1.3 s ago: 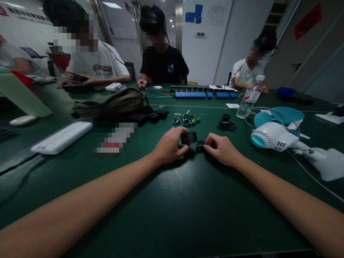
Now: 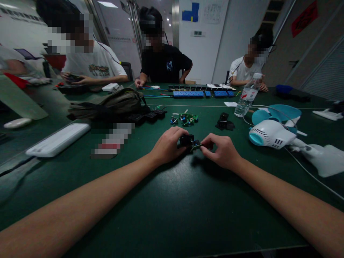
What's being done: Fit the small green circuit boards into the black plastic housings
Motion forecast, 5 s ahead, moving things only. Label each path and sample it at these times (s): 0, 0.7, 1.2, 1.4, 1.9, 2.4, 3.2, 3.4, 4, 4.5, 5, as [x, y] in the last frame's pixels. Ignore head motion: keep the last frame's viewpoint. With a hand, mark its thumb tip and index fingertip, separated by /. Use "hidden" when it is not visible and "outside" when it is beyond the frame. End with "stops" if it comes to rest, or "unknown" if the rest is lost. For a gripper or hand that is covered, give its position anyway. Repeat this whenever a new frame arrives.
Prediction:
black plastic housing: [186, 140] [189, 146] [189, 148] [188, 147] [184, 141] [187, 140] [186, 138] stops
small green circuit board: [196, 145] [195, 149] [194, 149] [195, 149] [199, 143] [203, 139] stops
left hand: [183, 146]/[188, 137] [189, 152]/[194, 143] [189, 153]/[194, 144] [188, 152]/[192, 143] [185, 147]/[185, 136] [187, 148]/[187, 138] [183, 145]/[187, 135] [188, 145]/[186, 135] [188, 145]/[187, 136] [184, 144]/[186, 134] [185, 145]/[186, 134]
right hand: [202, 147]/[203, 148] [200, 149]/[200, 151] [199, 149]/[200, 152] [200, 149]/[200, 150] [203, 142]/[204, 142] [208, 139]/[207, 139] [209, 142]/[208, 141] stops

